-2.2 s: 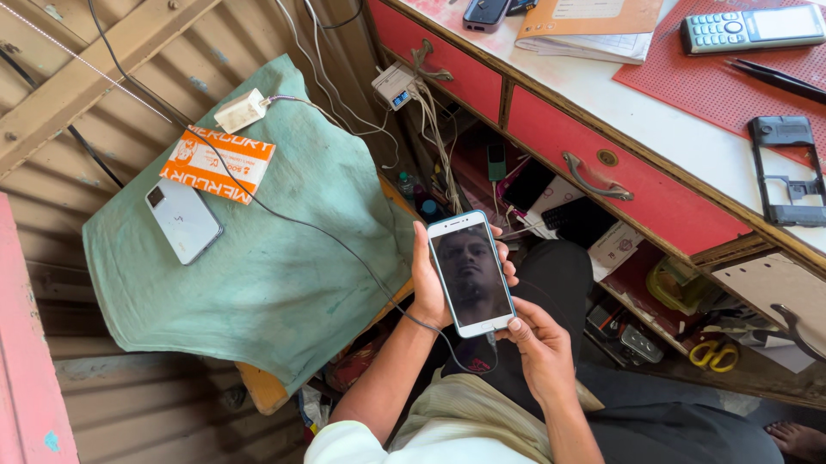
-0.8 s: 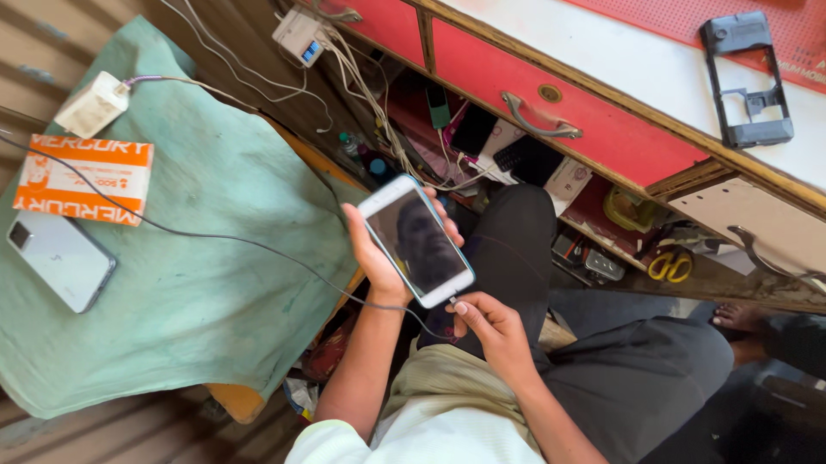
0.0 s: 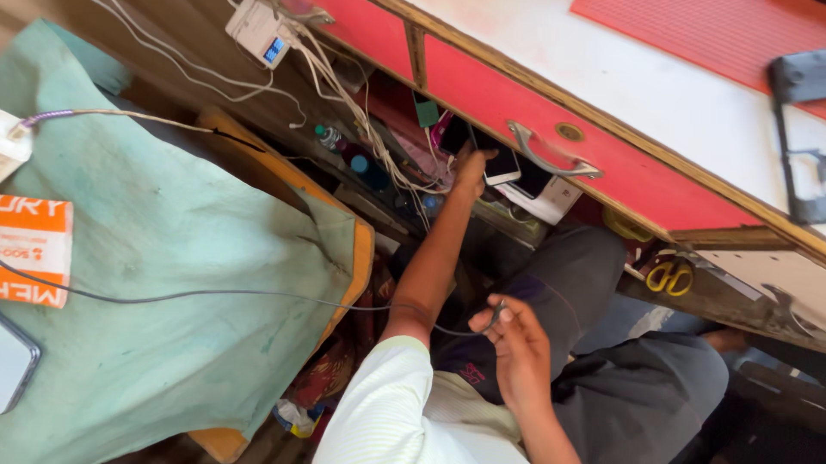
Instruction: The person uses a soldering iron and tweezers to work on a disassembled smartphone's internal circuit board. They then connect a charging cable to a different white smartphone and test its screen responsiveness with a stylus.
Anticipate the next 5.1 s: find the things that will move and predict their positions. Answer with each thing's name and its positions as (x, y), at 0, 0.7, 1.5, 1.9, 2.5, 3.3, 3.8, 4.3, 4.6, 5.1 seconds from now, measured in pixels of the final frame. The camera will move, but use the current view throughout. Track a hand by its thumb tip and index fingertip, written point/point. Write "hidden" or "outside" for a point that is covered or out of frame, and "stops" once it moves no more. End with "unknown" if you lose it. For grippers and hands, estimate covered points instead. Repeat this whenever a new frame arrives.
white smartphone with blue-edged case: (497, 160) (479, 263) (517, 259) (542, 247) (618, 282) (677, 317) (660, 307) (659, 306) (650, 299) (632, 290)
black charging cable: (213, 293) (195, 301) (209, 281) stops
bunch of white charging cables: (365, 129) (365, 129) (368, 153) (379, 183) (397, 182) (452, 208) (432, 202) (458, 215) (486, 225) (497, 223)
left hand: (504, 137)/(496, 117) (433, 209)/(454, 212) (424, 204)/(416, 206) (459, 261)/(463, 248) (470, 240)/(470, 219) (512, 286)/(508, 267) (455, 309)/(436, 285) (465, 311)/(482, 293) (511, 309)/(518, 300) (538, 304)/(555, 293)
right hand: (508, 313)/(491, 305) (472, 310)/(470, 317) (511, 300)/(503, 310) (531, 281)/(520, 283) (595, 309)/(584, 307) (638, 335)/(627, 335) (628, 325)/(616, 321) (631, 324)/(619, 318) (621, 317)/(610, 317) (585, 309)/(590, 302)

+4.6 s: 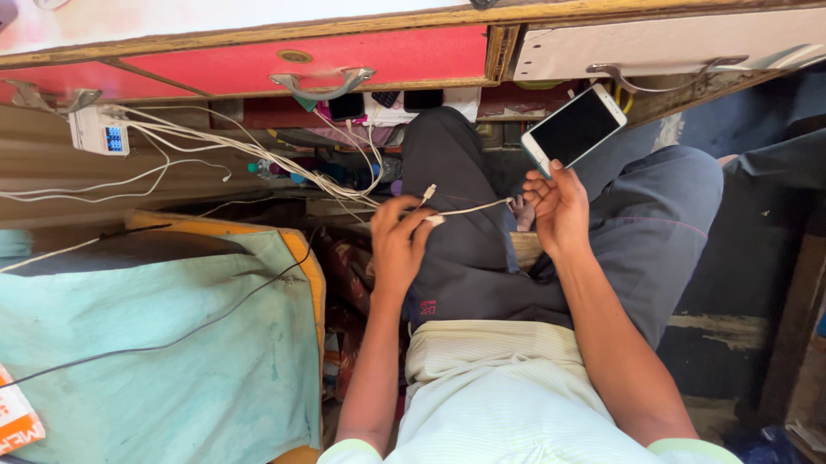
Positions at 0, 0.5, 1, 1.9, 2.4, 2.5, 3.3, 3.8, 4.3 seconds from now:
white smartphone with blue-edged case: (574, 130) (549, 132) (503, 156) (512, 149) (521, 155) (515, 161) (438, 202) (446, 199) (444, 207)
bunch of white charging cables: (294, 170) (302, 164) (288, 160) (281, 168) (291, 169) (291, 166) (283, 159) (278, 156) (281, 166)
left hand: (433, 221)/(433, 210) (462, 201)/(468, 183) (471, 196)/(466, 181) (470, 198)/(469, 198) (472, 201)/(470, 200) (474, 206)/(464, 200) (447, 254)/(407, 200) (452, 252)/(410, 201) (451, 260)/(413, 208)
right hand: (557, 165)/(549, 170) (517, 178)/(519, 168) (509, 186)/(507, 189) (499, 192)/(500, 179) (493, 200)/(498, 181) (488, 206)/(494, 185) (554, 103)/(560, 69) (569, 88)/(585, 58) (546, 165)/(544, 155)

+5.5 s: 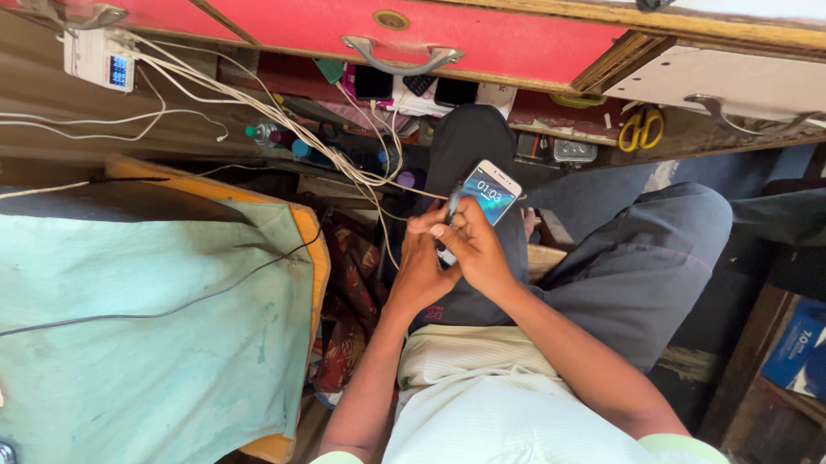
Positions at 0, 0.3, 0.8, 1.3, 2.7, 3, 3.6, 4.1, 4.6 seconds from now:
black stylus pen: (450, 213) (449, 217) (513, 221) (511, 229) (516, 238) (514, 235) (519, 233) stops
black pen cap: hidden hidden (429, 232) (395, 232) (420, 239) stops
left hand: (465, 260)/(444, 205) (453, 245)/(443, 206) (443, 238)/(438, 206) (408, 234)/(418, 217) (446, 236)/(442, 218) stops
right hand: (436, 228)/(441, 219) (436, 228)/(436, 222) (494, 216)/(499, 207) (484, 222)/(477, 215) (486, 231)/(486, 223) (487, 228)/(486, 222) (488, 226)/(488, 219) (494, 222)/(494, 216) (492, 229)/(489, 222)

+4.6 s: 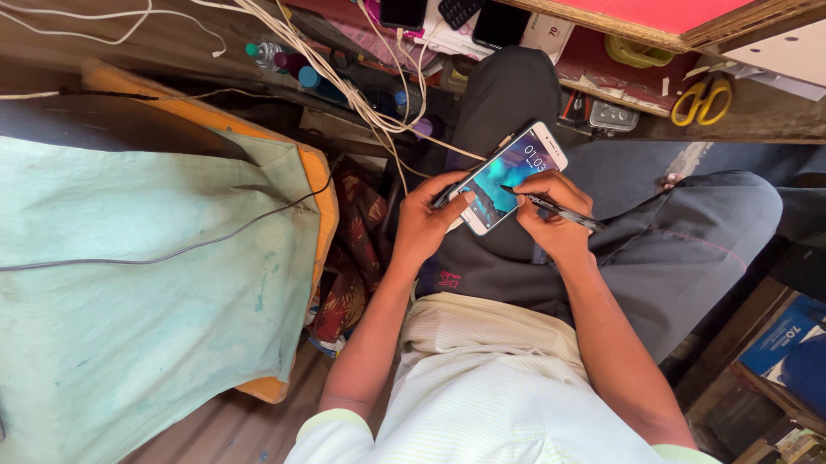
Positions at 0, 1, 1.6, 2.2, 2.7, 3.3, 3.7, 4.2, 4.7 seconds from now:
white smartphone with blue-edged case: (507, 178) (507, 177) (506, 178) (506, 178) (506, 177) (506, 178) (507, 177) (506, 177) (364, 12)
bunch of white charging cables: (334, 79) (334, 79) (334, 79) (334, 79) (334, 79) (334, 79) (334, 79) (334, 79) (278, 30)
black stylus pen: (552, 208) (559, 196) (552, 212) (560, 207) (561, 200) (563, 199) (565, 195) (602, 185) (629, 170)
left hand: (473, 197)/(469, 177) (473, 197)/(468, 176) (472, 197)/(467, 176) (473, 196)/(468, 176) (472, 196)/(469, 176) (473, 196)/(469, 176) (474, 195)/(469, 175) (471, 195)/(469, 177) (354, 39)/(349, 32)
right hand: (520, 197)/(520, 189) (529, 186)/(530, 178) (520, 202)/(519, 196) (524, 197)/(524, 192) (528, 191)/(527, 187) (529, 189)/(528, 187) (530, 185)/(532, 184) (571, 176)/(572, 173) (610, 149)/(606, 147)

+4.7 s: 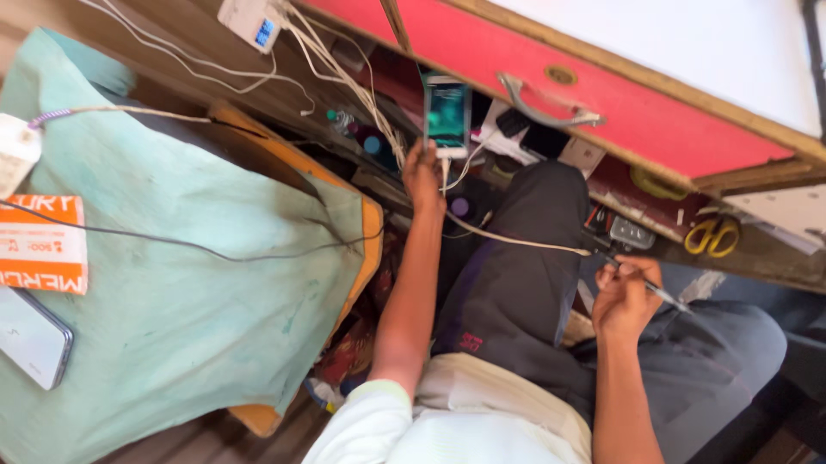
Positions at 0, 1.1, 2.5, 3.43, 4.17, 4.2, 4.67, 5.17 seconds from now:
white smartphone with blue-edged case: (447, 116) hidden hidden (429, 56) stops
black charging cable: (200, 249) (200, 249) (200, 249) (200, 249) (215, 238) (220, 242) hidden hidden
black stylus pen: (645, 284) (625, 267) hidden hidden hidden hidden hidden hidden
left hand: (431, 132)/(427, 126) (502, 137)/(499, 122) (532, 231)/(529, 213) (468, 220)/(467, 213) (472, 222)/(469, 219) (475, 217)/(472, 214) (560, 202)/(560, 196) (540, 213)/(539, 207)
right hand: (630, 262)/(627, 260) (601, 251)/(609, 243) (614, 150)/(621, 142) outside (693, 205)/(682, 199) (698, 216)/(689, 209) (733, 370)/(732, 365) outside

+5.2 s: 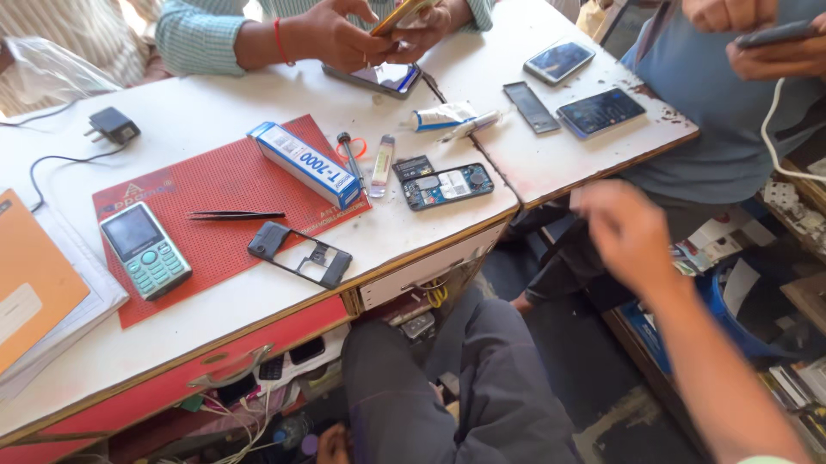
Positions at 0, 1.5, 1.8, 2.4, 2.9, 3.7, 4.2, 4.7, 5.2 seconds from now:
white smartphone with clear grey case: (559, 62) hidden (499, 393) (461, 381) (399, 356) (419, 347) (432, 337) (446, 341) (436, 340)
left hand: (342, 392)/(341, 388) (282, 448)/(260, 451) (289, 427)/(294, 411) (377, 432)/(368, 428) (375, 443)/(362, 426) (410, 420)/(398, 413) (398, 413)/(397, 411) (393, 416)/(393, 416) outside
right hand: (597, 209)/(588, 197) (515, 279)/(514, 247) (508, 379)/(493, 353) (475, 405)/(452, 344) (414, 372)/(397, 353) (443, 357)/(423, 341) (442, 363)/(434, 317) (441, 378)/(453, 318) (437, 379)/(447, 318)

